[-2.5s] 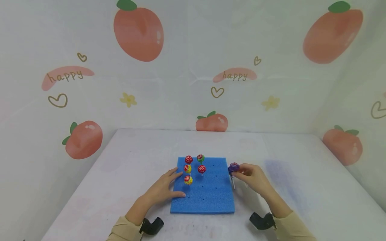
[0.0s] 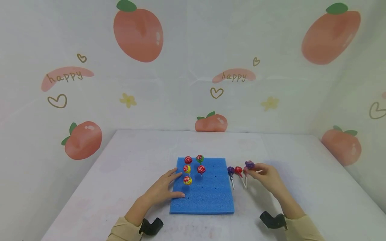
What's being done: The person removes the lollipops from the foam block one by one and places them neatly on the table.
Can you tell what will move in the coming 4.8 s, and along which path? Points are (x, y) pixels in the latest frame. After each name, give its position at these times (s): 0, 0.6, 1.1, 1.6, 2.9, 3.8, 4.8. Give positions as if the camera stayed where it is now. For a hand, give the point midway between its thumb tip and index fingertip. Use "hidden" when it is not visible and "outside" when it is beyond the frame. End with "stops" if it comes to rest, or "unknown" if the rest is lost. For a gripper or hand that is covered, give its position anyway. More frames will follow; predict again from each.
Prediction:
purple lollipop: (250, 165) (254, 164) (257, 164) (260, 165) (256, 169) (255, 170) (253, 171)
right hand: (247, 172) (252, 171) (255, 171) (258, 173) (256, 178) stops

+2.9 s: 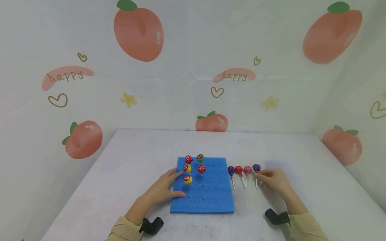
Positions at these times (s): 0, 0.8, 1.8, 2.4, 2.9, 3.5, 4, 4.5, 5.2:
right hand: (256, 177) (256, 178) (255, 178) (255, 178) (249, 173) (220, 173) (207, 173) (202, 174) (199, 174)

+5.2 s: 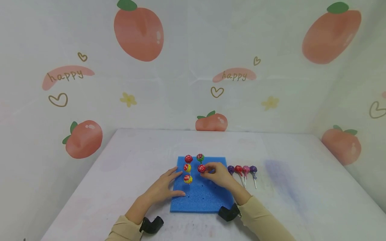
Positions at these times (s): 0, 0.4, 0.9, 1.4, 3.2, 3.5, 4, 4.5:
red lollipop: (202, 169) (202, 167) (205, 164) (209, 163) (222, 161) (224, 161) (229, 160) (232, 161)
right hand: (199, 174) (199, 172) (202, 170) (206, 169) (220, 169) (223, 168) (227, 168) (231, 168)

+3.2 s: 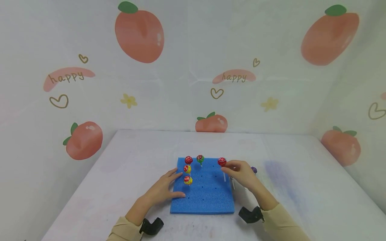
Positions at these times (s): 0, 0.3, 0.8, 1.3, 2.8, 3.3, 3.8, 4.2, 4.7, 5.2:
red lollipop: (222, 162) (224, 162) (229, 161) (232, 162) (246, 162) (251, 162) (256, 163) (258, 163) (260, 164) (262, 166)
right hand: (220, 170) (223, 169) (227, 169) (231, 169) (245, 169) (251, 169) (256, 170) (259, 171) (261, 172) (263, 174)

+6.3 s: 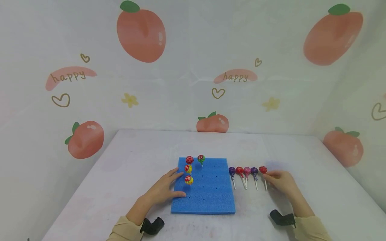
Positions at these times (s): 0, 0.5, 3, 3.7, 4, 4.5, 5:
right hand: (265, 179) (264, 179) (262, 172) (231, 168) (219, 166) (207, 165) (201, 163)

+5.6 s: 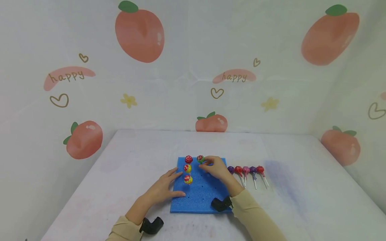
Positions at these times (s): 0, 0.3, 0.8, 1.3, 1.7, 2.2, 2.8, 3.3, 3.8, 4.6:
green lollipop: (201, 159) (201, 160) (204, 154) (210, 154) (214, 155) (217, 157) (218, 157) (219, 157) (223, 157) (231, 158)
right hand: (199, 165) (199, 166) (200, 161) (208, 162) (212, 162) (215, 164) (216, 166) (217, 165) (221, 165) (229, 165)

